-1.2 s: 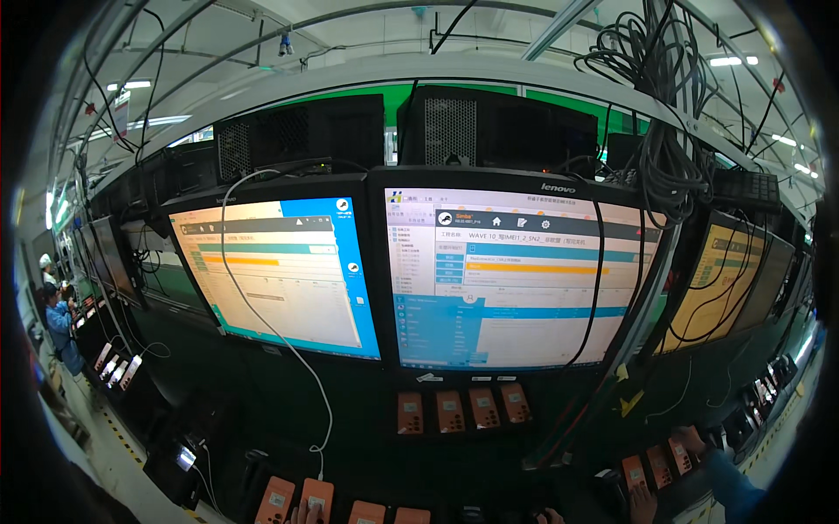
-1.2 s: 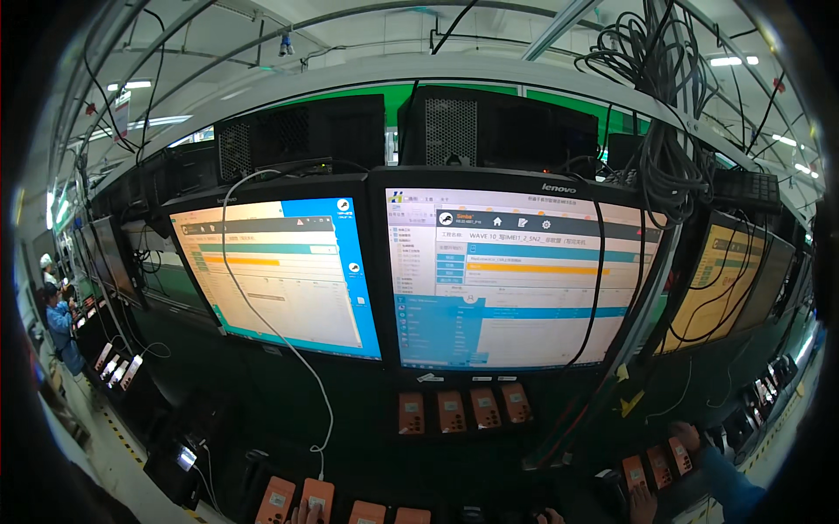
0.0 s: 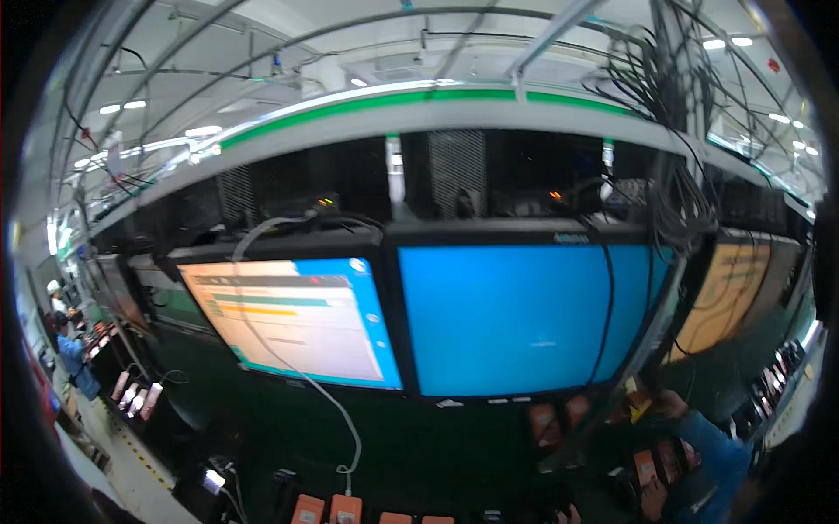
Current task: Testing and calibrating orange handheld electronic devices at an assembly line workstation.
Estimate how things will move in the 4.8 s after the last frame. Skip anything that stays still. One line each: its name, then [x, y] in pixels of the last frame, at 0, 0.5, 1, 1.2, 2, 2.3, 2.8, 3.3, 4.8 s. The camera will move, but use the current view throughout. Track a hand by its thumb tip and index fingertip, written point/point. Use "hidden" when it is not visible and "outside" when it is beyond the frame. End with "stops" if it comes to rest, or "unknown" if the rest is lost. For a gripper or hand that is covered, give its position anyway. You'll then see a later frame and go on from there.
white USB cable: hidden hidden [113, 350] [113, 350] [113, 350] [113, 350] [113, 350] [123, 313] [126, 327]
white USB cable: hidden [148, 356] [148, 356] [148, 356] [148, 356] [148, 356] [148, 356] [157, 333] [120, 315]
black barcode scanner: hidden hidden [178, 449] [178, 449] [178, 449] [178, 449] hidden hidden [205, 469]
left hand: outside/[345, 520] outside outside outside unknown
right hand: outside/[563, 514] outside outside outside [147, 515]/[152, 514] [138, 476]/[140, 474] [118, 406]/[117, 411] [163, 397]/[170, 394] [205, 463]/[211, 475]

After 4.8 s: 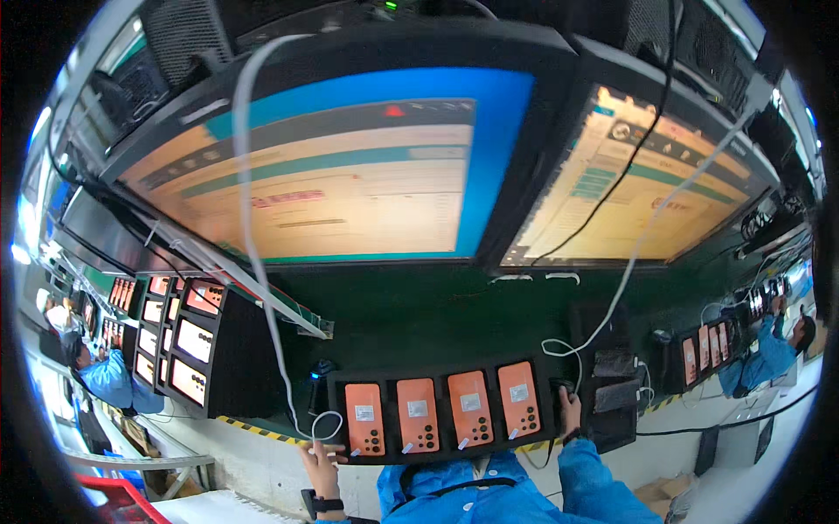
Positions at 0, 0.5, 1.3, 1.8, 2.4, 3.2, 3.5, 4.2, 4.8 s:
orange phone: [471, 409] [471, 409] [471, 409] [469, 413] [481, 422] [485, 420] [477, 414] [475, 386] [475, 388]
white USB cable: [260, 275] [436, 255] [254, 271] [275, 275] [294, 268] [284, 284] [281, 272] [528, 214] [349, 265]
white USB cable: [629, 269] [629, 269] [629, 269] [629, 269] [583, 286] [596, 290] [600, 272] [550, 274] [550, 274]
black barcode scanner: [562, 397] [515, 423] [535, 403] [548, 382] [557, 389] stops
left hand: [315, 441]/[316, 441] [403, 439]/[416, 445] [470, 412]/[452, 410] [464, 400]/[442, 396] [483, 417]/[466, 415] [488, 421]/[471, 422] [476, 412]/[460, 414] [363, 408]/[368, 410] [324, 410]/[320, 406]
right hand: [561, 390]/[563, 398] [521, 421]/[518, 414] [541, 403]/[536, 400] [557, 368]/[561, 375] [491, 405]/[491, 399] [496, 413]/[498, 405] [490, 401]/[493, 396] [473, 404]/[462, 421] [461, 421]/[453, 432]

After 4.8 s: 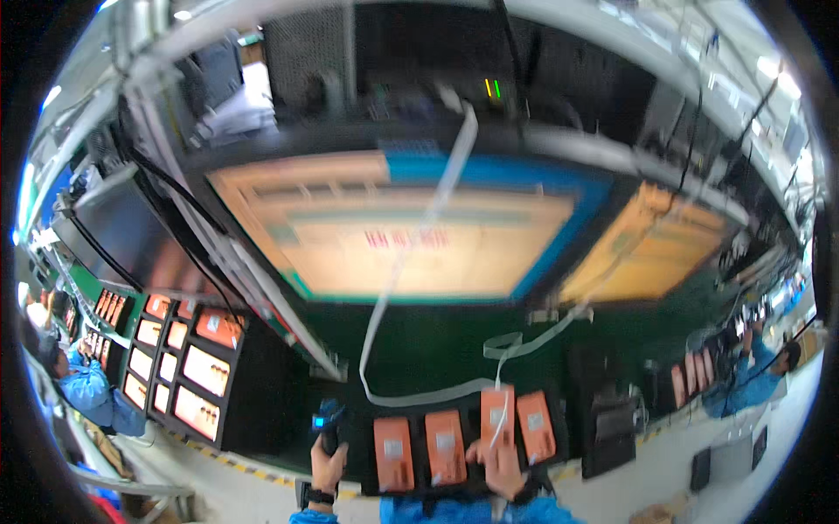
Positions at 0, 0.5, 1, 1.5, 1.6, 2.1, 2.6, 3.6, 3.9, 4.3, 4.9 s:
orange phone: [446, 447] [446, 447] [446, 447] [443, 451] [447, 458] [454, 461] [448, 440] stops
white USB cable: [380, 308] [349, 301] [353, 286] [421, 281] [428, 283] [407, 299] [436, 382] stops
black barcode scanner with blue light: [328, 424] [420, 464] [395, 460] [334, 416] [341, 417] [341, 417] [341, 417] hidden hidden hidden hidden
left hand: [345, 447]/[340, 444] [430, 493]/[425, 482] [402, 488]/[396, 473] [330, 415]/[321, 407] [368, 429]/[362, 415] [461, 461]/[458, 451] [443, 420]/[436, 403] unknown
right hand: [488, 448]/[478, 460] [465, 433]/[457, 438] [456, 429]/[449, 433] [453, 433]/[467, 435] [466, 430]/[469, 441] [465, 451]/[464, 447] [499, 460]/[498, 447] outside outside outside [664, 508]/[658, 510]

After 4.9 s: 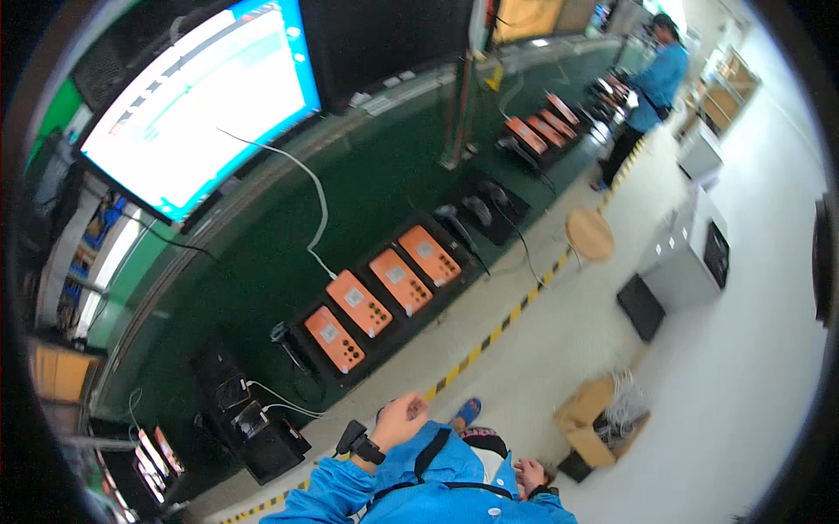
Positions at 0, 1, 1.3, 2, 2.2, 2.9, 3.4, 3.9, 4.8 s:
white USB cable: [308, 170] [322, 137] [308, 148] [329, 172] [307, 187] [231, 225] [277, 194] [289, 194] [247, 211]
black barcode scanner: [288, 346] [288, 346] [288, 346] [300, 354] [312, 334] [393, 303] [292, 344] [282, 333] [282, 333]
left hand: [423, 415]/[424, 405] [382, 311]/[372, 303] [377, 320]/[367, 313] [311, 362]/[303, 363] [332, 347]/[323, 345] [413, 317]/[406, 317] [305, 358]/[289, 356] [372, 291]/[359, 281] [392, 294]/[384, 289]
right hand: [521, 460]/[516, 461] [361, 273]/[362, 271] [373, 254]/[372, 267] [411, 273]/[411, 276] [408, 268]/[408, 273] [401, 271]/[393, 274] [396, 286]/[401, 277] [408, 282]/[411, 281] [392, 275]/[385, 267]

